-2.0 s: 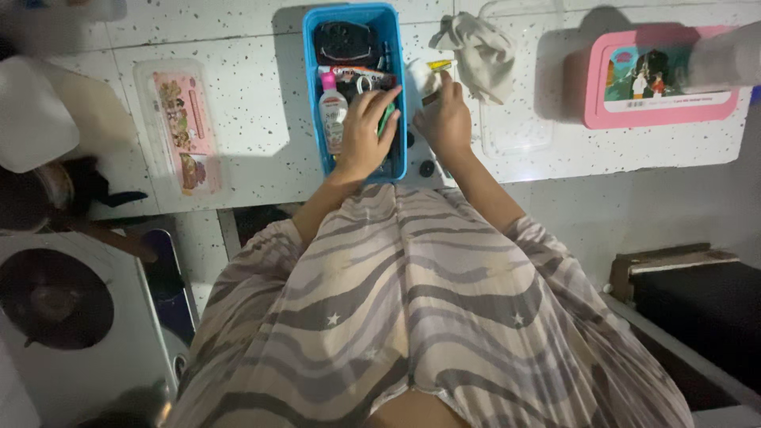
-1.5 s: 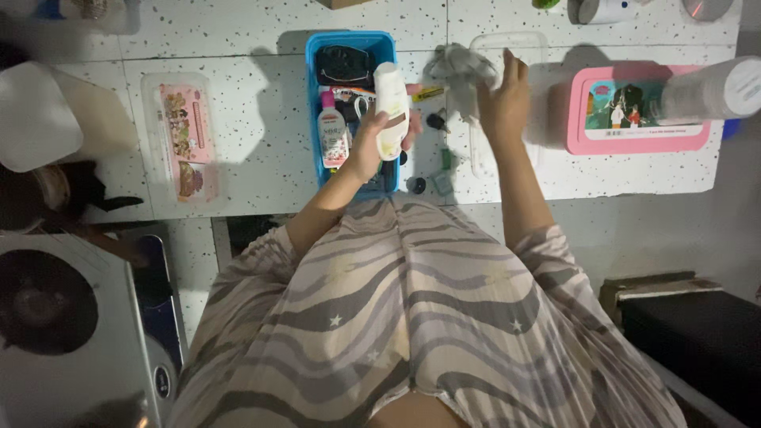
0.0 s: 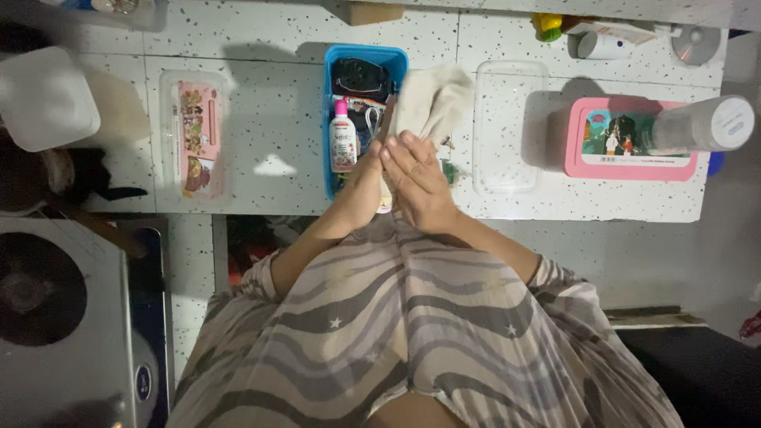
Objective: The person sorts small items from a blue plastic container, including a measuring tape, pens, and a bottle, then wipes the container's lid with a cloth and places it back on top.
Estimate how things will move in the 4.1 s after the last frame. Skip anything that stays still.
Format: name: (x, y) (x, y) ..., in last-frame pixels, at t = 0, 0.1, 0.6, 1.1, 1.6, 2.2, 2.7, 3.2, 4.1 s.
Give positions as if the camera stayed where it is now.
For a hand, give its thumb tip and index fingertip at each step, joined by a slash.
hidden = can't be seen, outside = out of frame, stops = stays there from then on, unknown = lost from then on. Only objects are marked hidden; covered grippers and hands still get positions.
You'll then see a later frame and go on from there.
white lotion bottle: (386, 184) (386, 187) (410, 163) (415, 171) (416, 186) (414, 160) (397, 173) (341, 126) (364, 138)
off-white cloth: (430, 109) (425, 109) (388, 119) (429, 119) (423, 123) (426, 181) (405, 218) (380, 153) (478, 161)
left hand: (374, 146)/(406, 142) (374, 151)/(402, 144) (390, 164)/(408, 126) (392, 154)/(404, 109) (391, 163)/(429, 144) (384, 148)/(377, 92) (401, 155)/(410, 141) (325, 121)/(330, 96) (375, 131)/(360, 91)
right hand: (393, 173)/(382, 148) (392, 173)/(381, 147) (409, 148)/(422, 99) (413, 163)/(442, 122) (409, 144)/(414, 133) (377, 175)/(403, 145) (392, 195)/(396, 148) (381, 196)/(364, 169) (512, 146)/(504, 139)

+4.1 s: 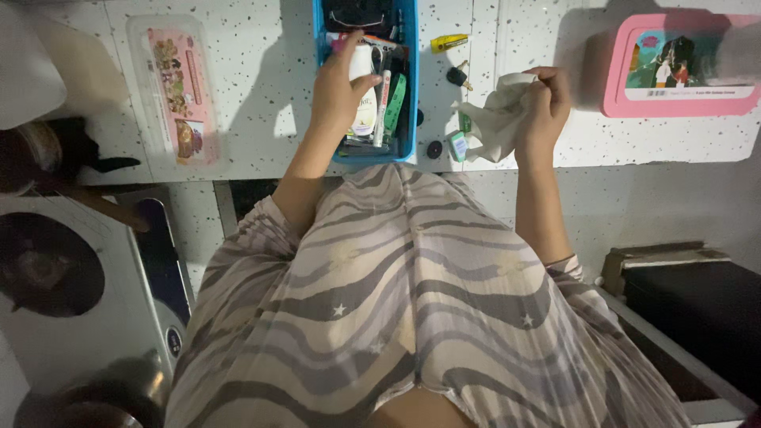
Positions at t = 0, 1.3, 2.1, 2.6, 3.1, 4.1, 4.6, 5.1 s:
off-white cloth: (501, 115) (505, 110) (518, 72) (518, 72) (518, 72) (423, 83) (429, 129) (558, 30)
small yellow tube: (449, 43) (449, 43) (440, 51) (458, 107) (462, 103) hidden hidden (381, 48)
left hand: (377, 78)/(356, 30) (389, 90)/(362, 44) (418, 122)/(406, 76) (434, 112)/(436, 93) (437, 122)/(433, 95) (428, 110)/(424, 106) (423, 95)/(423, 76) (379, 54)/(374, 44)
right hand: (537, 87)/(527, 79) (534, 71)/(527, 69) (456, 46)/(454, 40) (446, 103)/(453, 107) (467, 102)/(493, 51) (439, 86)/(425, 84) (436, 106)/(435, 123) (531, 64)/(554, 46)

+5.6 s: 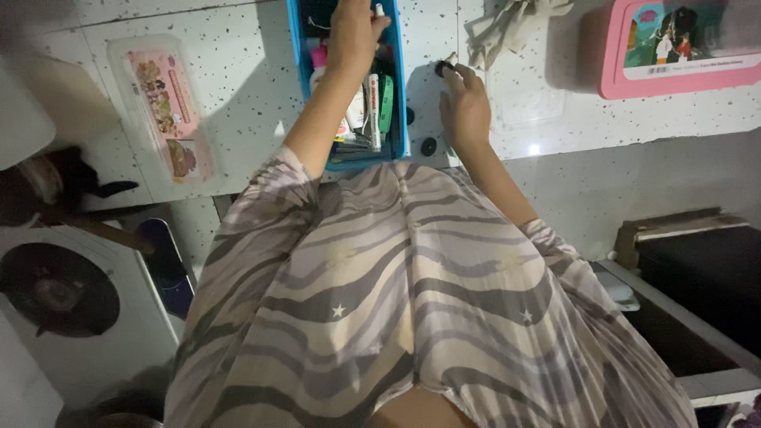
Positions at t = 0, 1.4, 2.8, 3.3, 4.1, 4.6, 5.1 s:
black-headed key: (444, 69) (358, 75) hidden hidden hidden hidden hidden
round black button: (409, 115) (409, 115) (407, 103) (406, 112) (379, 142) (376, 154) hidden
left hand: (389, 17)/outside (375, 61)/(369, 53) (393, 102)/(409, 82) (411, 128)/(408, 107) (364, 141)/(369, 133) (368, 157)/(367, 149) (366, 151)/(365, 137)
right hand: (448, 98)/(445, 72) (394, 72)/(393, 52) (400, 124)/(406, 82) (422, 120)/(416, 120) (392, 151)/(393, 144) (393, 155)/(389, 144) (432, 158)/(439, 147)

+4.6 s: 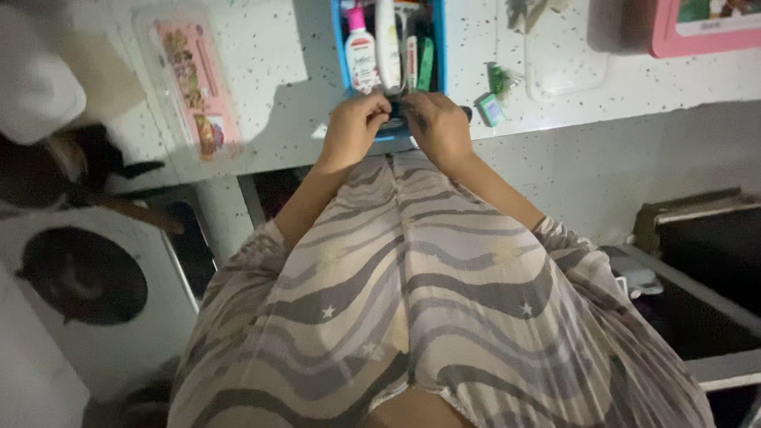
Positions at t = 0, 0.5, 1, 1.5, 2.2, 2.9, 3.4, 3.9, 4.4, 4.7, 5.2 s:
round black button: (466, 114) (460, 109) (470, 56) (421, 95) (375, 114) hidden hidden hidden hidden hidden hidden
small translucent green item: (496, 78) (496, 78) (496, 78) (496, 78) (496, 78) (485, 32) (411, 79) (398, 79) outside outside outside
left hand: (387, 115)/(387, 107) (385, 108)/(385, 92) (388, 81)/(392, 67) (407, 100)/(415, 79) (369, 115)/(374, 98) (386, 98)/(391, 82) (398, 94)/(399, 57) (407, 86)/(393, 61) (383, 69)/(372, 73) (369, 82)/(372, 79) (362, 80)/(367, 78)
right hand: (414, 112)/(411, 98) (453, 119)/(460, 106) (472, 64)/(470, 54) (432, 103)/(439, 107) (501, 86)/(495, 68) (493, 31)/(484, 35) (407, 84)/(407, 66) (417, 73)/(398, 76) outside outside outside

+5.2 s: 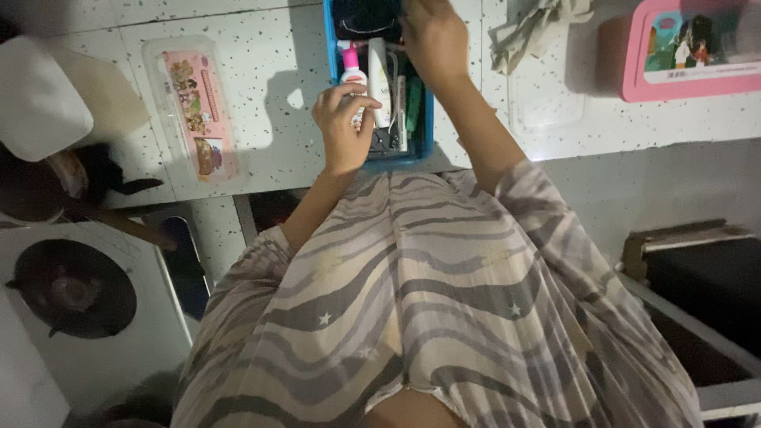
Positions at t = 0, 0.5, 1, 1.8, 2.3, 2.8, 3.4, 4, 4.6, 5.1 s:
blue plastic container: (380, 78) (380, 78) (380, 78) (380, 78) (380, 78) (380, 78) (380, 78) (380, 78) (384, 79) (395, 102)
small clear plastic packet: hidden (483, 104) (437, 88) (396, 52) (391, 48) (391, 48) (391, 48) (391, 48) hidden hidden
small green and blue box: (472, 146) (472, 146) (472, 146) (472, 146) (472, 146) (458, 119) (402, 122) (398, 114) (432, 103) (438, 89)
left hand: (371, 110)/(375, 108) (376, 107)/(382, 106) (397, 113)/(396, 94) (352, 113)/(351, 97) (348, 105)/(343, 80) (346, 105)/(336, 76) (406, 139)/(392, 91) (366, 102)/(356, 72) (328, 83)/(332, 50) (361, 57)/(396, 45)
right hand: (415, 26)/(419, 6) (478, 109)/(482, 98) (460, 84)/(438, 67) (392, 55)/(402, 38) (462, 98)/(476, 77) (448, 126)/(453, 114) (412, 115)/(402, 95) (409, 112)/(407, 83) (434, 102)/(437, 101) (450, 96)/(448, 90)

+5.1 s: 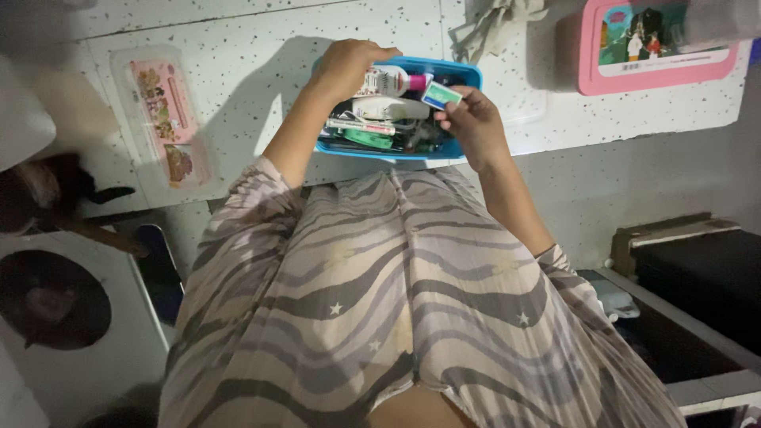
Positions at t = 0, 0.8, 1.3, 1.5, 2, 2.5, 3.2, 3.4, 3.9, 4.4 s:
blue plastic container: (396, 108) (375, 119) stops
off-white cloth: (495, 24) (495, 24) (495, 24) (495, 24) (495, 24) (495, 24) (495, 24) (495, 12) (502, 36) (491, 99)
small green and blue box: (441, 96) (403, 106) (385, 108) (386, 114) (417, 111) (448, 101) (404, 98) stops
left hand: (360, 63)/(395, 51) (405, 109)/(403, 82) (394, 109)/(350, 66) (393, 115)/(362, 80) (389, 104)/(392, 95) (356, 110)/(350, 102) (376, 118)/(376, 102) (378, 114)/(378, 101) (421, 24)/outside outside
right hand: (451, 102)/(449, 96) (421, 106)/(423, 97) (412, 120)/(410, 82) (405, 122)/(395, 93) (441, 87)/(434, 92) (465, 83)/(470, 79) (438, 85)/(439, 72) (473, 65)/(466, 19) (493, 53)/(507, 36) (475, 105)/(500, 106)

